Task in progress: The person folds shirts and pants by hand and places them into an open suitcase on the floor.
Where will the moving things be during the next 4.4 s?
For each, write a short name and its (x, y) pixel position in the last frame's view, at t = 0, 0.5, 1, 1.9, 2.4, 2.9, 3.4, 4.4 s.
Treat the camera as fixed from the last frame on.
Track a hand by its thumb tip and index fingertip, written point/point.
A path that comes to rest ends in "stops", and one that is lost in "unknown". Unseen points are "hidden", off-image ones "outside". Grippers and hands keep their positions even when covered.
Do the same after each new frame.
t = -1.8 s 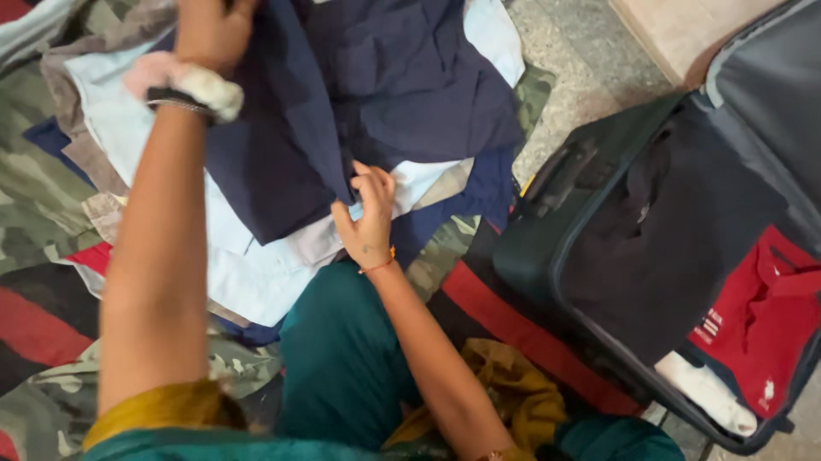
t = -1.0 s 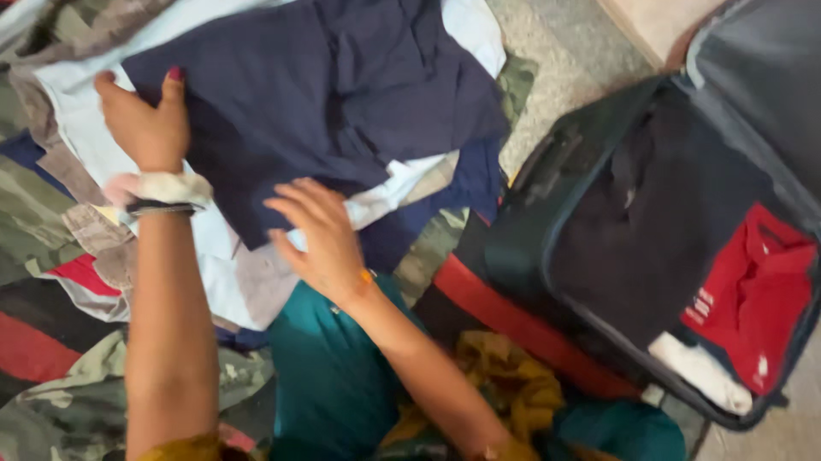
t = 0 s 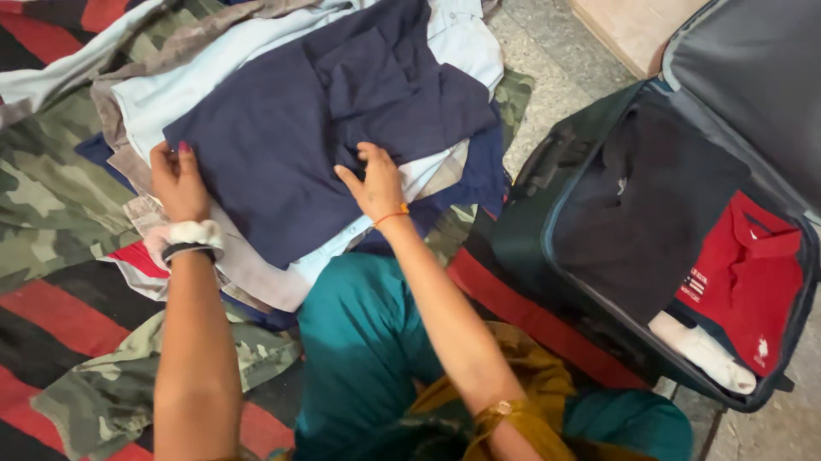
navy blue V-neck T-shirt: (327, 128) (331, 131) (334, 125) (328, 126) (385, 84) (361, 79) (416, 74) (494, 393)
left hand: (184, 147)/(177, 145) (191, 148)/(186, 144) (192, 140)/(186, 142) (143, 88)/(127, 87) outside (332, 164)/(318, 160) (404, 181)/(418, 178) (501, 335)/(508, 334)
right hand: (341, 165)/(354, 147) (310, 199)/(312, 180) (288, 249)/(287, 238) (343, 214)/(336, 216) (489, 120)/(489, 110) (319, 124)/(328, 72) (432, 69)/(418, 58) outside/(596, 420)

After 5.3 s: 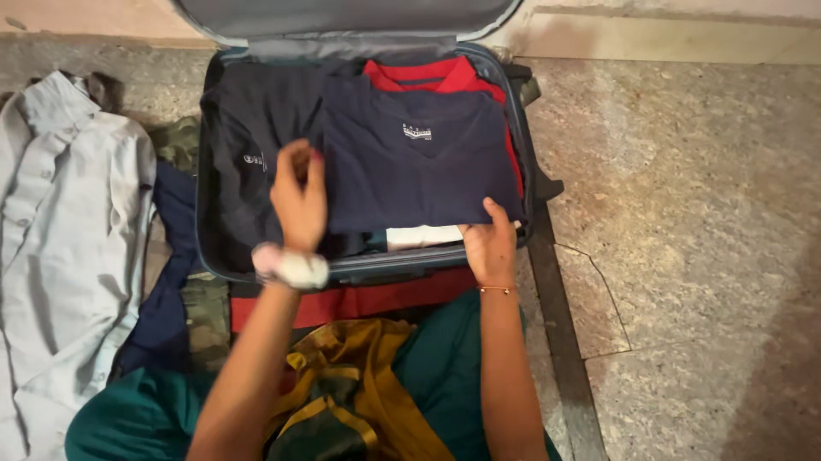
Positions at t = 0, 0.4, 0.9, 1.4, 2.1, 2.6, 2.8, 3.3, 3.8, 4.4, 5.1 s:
navy blue V-neck T-shirt: (418, 156) (434, 170) (438, 184) (437, 176) (420, 180) (418, 182) (421, 187) (430, 195) (424, 199) (429, 211) (422, 193)
left hand: (316, 162)/(310, 152) (376, 235)/(376, 208) (382, 240)/(385, 227) (384, 239)/(387, 219) (396, 262)/(385, 241) (405, 280)/(390, 238) (405, 304)/(391, 253) (398, 309)/(389, 270) (410, 309)/(394, 271) (449, 198)/(426, 149) (425, 192)/(400, 152)
right hand: (469, 220)/(476, 203) (487, 214)/(506, 195) (487, 219)/(527, 199) (489, 219)/(528, 192) (481, 228)/(497, 218) (465, 227)/(477, 236) (466, 246)/(477, 251) (462, 278)/(468, 265) (459, 278)/(466, 266) (461, 278)/(469, 265) (432, 171)/(447, 139)

